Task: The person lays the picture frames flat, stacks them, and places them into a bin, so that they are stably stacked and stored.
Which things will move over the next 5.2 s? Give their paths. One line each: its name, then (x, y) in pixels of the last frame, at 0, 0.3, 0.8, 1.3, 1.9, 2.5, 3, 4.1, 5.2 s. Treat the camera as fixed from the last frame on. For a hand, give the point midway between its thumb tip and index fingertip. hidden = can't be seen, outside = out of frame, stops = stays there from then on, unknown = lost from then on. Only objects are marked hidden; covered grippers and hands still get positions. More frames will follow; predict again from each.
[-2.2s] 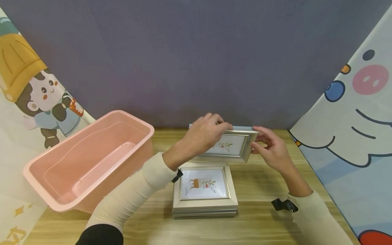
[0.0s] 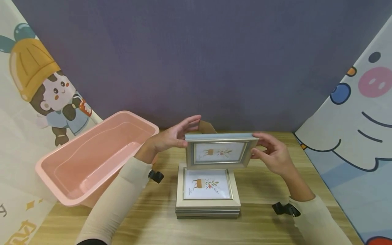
silver picture frame with deer print: (219, 151) (220, 150) (219, 150) (215, 160) (209, 175) (207, 180) stops
left hand: (195, 129) (196, 127) (193, 137) (189, 138) (182, 152) (183, 159) (183, 159) (141, 140) (132, 157)
right hand: (255, 144) (256, 144) (255, 143) (251, 146) (235, 154) (231, 160) stops

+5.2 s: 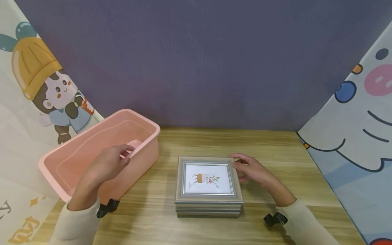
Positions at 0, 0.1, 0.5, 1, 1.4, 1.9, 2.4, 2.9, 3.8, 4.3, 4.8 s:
pink plastic bin: (102, 157) (103, 157) (108, 153) (120, 147) (129, 144) (143, 140) (159, 136) (174, 132) (205, 126) (209, 126) (208, 130)
left hand: (133, 156) (134, 155) (138, 154) (144, 150) (150, 148) (158, 146) (171, 143) (184, 141) (214, 135) (216, 134) (191, 151)

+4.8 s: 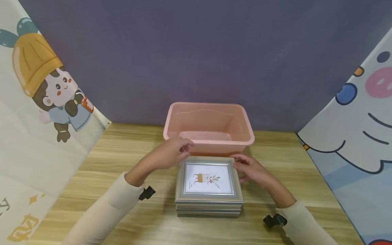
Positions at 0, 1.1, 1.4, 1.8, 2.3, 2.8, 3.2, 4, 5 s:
silver picture frame with deer print: (209, 179) (209, 179) (209, 179) (209, 179) (209, 179) (209, 181) (209, 181) (212, 173) (215, 149)
stack of picture frames: (209, 188) (209, 188) (209, 188) (209, 188) (209, 188) (209, 188) (210, 189) (214, 182) (217, 159)
left hand: (193, 150) (181, 167) (180, 169) (179, 169) (179, 170) (181, 170) (181, 170) (177, 160) (172, 135)
right hand: (233, 161) (238, 163) (240, 168) (240, 170) (241, 176) (242, 178) (243, 178) (253, 165) (266, 142)

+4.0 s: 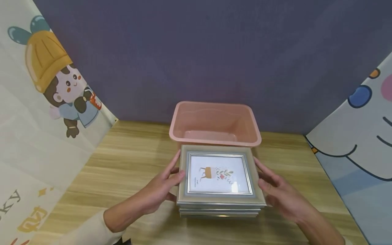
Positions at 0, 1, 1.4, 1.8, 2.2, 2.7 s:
silver picture frame with deer print: (219, 174) (223, 151) (226, 132) (225, 115) (222, 104) (221, 96)
stack of picture frames: (219, 183) (224, 161) (226, 143) (225, 126) (221, 114) (220, 105)
left hand: (183, 160) (179, 135) (182, 115) (183, 98) (185, 87) (191, 80)
right hand: (260, 167) (274, 145) (275, 125) (272, 108) (262, 97) (256, 91)

